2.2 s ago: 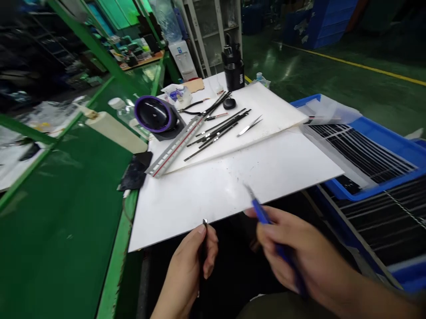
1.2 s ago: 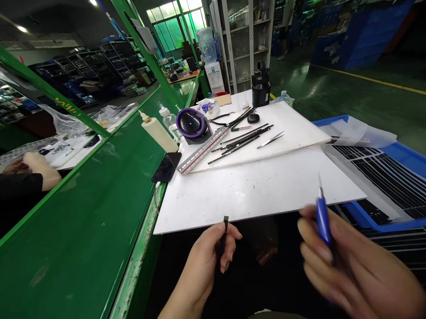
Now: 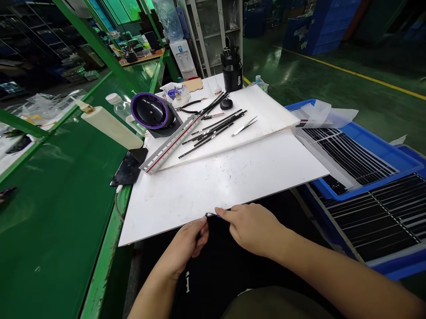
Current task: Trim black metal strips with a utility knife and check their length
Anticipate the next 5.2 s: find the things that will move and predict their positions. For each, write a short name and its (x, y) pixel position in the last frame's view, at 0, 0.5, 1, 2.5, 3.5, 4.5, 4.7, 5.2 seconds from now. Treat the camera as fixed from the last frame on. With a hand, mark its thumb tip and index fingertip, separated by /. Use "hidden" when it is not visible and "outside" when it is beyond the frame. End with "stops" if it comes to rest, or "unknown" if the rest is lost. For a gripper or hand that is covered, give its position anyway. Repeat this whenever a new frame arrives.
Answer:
blue utility knife: (213, 214) (212, 214) (212, 214) (212, 214) (214, 213) (218, 208) (215, 210) (213, 212)
black metal strip: (199, 234) (199, 234) (199, 234) (199, 233) (199, 233) (194, 255) stops

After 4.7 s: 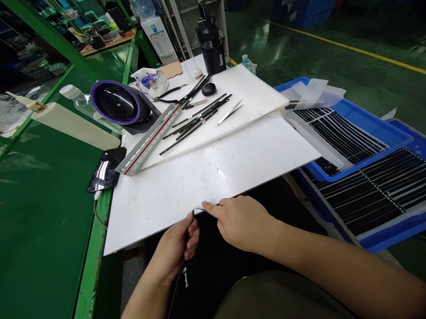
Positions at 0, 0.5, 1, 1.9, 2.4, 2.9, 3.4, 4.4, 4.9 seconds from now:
blue utility knife: (200, 209) (199, 211) (197, 214) (198, 213) (239, 152) (232, 163) stops
black metal strip: (182, 261) (184, 261) (194, 262) (189, 266) (177, 243) (206, 217) (244, 211) (202, 186) (203, 182)
silver length gauge with red stripe: (148, 139) (148, 139) (148, 139) (148, 139) (148, 139) (148, 139) (148, 139) (196, 170) (199, 174)
left hand: (196, 212)/(192, 232) (197, 211)/(193, 231) (195, 210)/(197, 230) (192, 214)/(193, 235) (183, 210)/(191, 227) (209, 212)/(221, 229) (160, 193)/(158, 181) (87, 272)/(108, 235) (89, 273)/(107, 235)
right hand: (222, 217)/(204, 204) (219, 221)/(202, 206) (217, 235)/(201, 210) (217, 231)/(202, 207) (244, 159)/(226, 150) (214, 199)/(206, 198) (255, 183)/(256, 187) unknown

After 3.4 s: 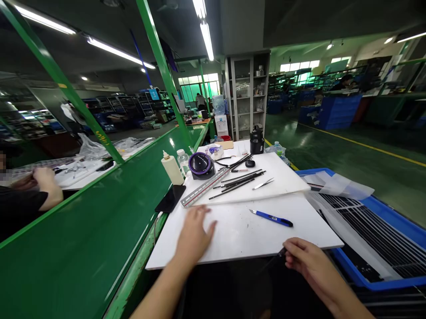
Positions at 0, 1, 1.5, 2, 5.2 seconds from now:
black metal strip: (272, 263) (252, 225) (254, 222) (250, 218) (258, 239)
silver length gauge with red stripe: (206, 186) (240, 216) (242, 219) (243, 217) (248, 245)
left hand: (215, 223)/(214, 215) (191, 249)/(193, 236) (192, 250)/(194, 236) (199, 244)/(197, 234) unknown

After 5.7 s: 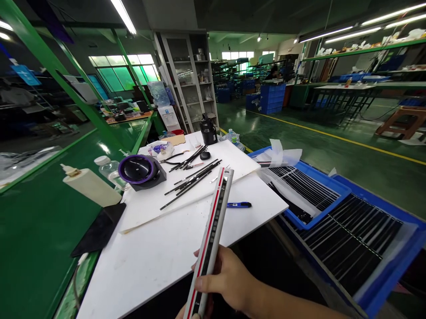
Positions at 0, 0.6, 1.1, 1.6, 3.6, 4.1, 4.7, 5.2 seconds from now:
black metal strip: (212, 239) (194, 271) (200, 304) (225, 307) (219, 306) (215, 280) (222, 304) (224, 292)
silver length gauge with red stripe: (209, 244) (193, 275) (200, 307) (226, 309) (217, 304) (213, 290) (222, 308) (223, 292)
right hand: (192, 293)/(197, 267) outside outside (217, 295)/(215, 274) (228, 291)/(209, 292) (223, 297)/(211, 304) (220, 254)/(208, 224) (207, 240)/(204, 207)

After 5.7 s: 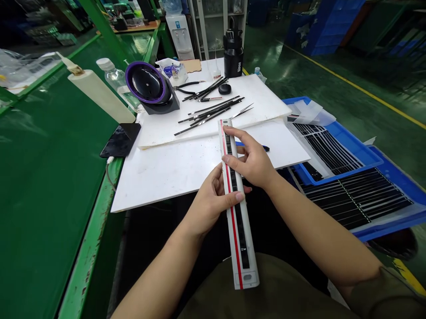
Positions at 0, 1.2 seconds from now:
black metal strip: (237, 206) (252, 172)
silver length gauge with red stripe: (236, 204) (251, 173)
left hand: (248, 194)/(241, 164) (260, 235)/(255, 196)
right hand: (225, 158)/(224, 130) (247, 135)/(251, 100)

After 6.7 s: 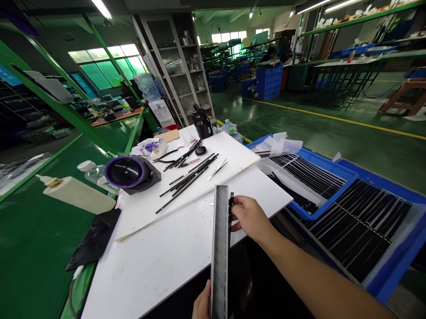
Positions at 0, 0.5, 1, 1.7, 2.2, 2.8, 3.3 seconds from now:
blue utility knife: hidden (231, 200) (231, 200) (231, 200) (231, 200) (231, 200) (220, 205)
black metal strip: (230, 244) (230, 243) (231, 250) (229, 242) (208, 256) (209, 275) (198, 300)
silver length gauge with red stripe: hidden hidden (150, 235) (143, 202) stops
right hand: (231, 210)/(226, 207) (235, 204)/(229, 202) (234, 209)/(227, 207) (229, 215)/(224, 214) (212, 231)/(206, 227) (208, 248)/(212, 247) (233, 207)/(226, 203)

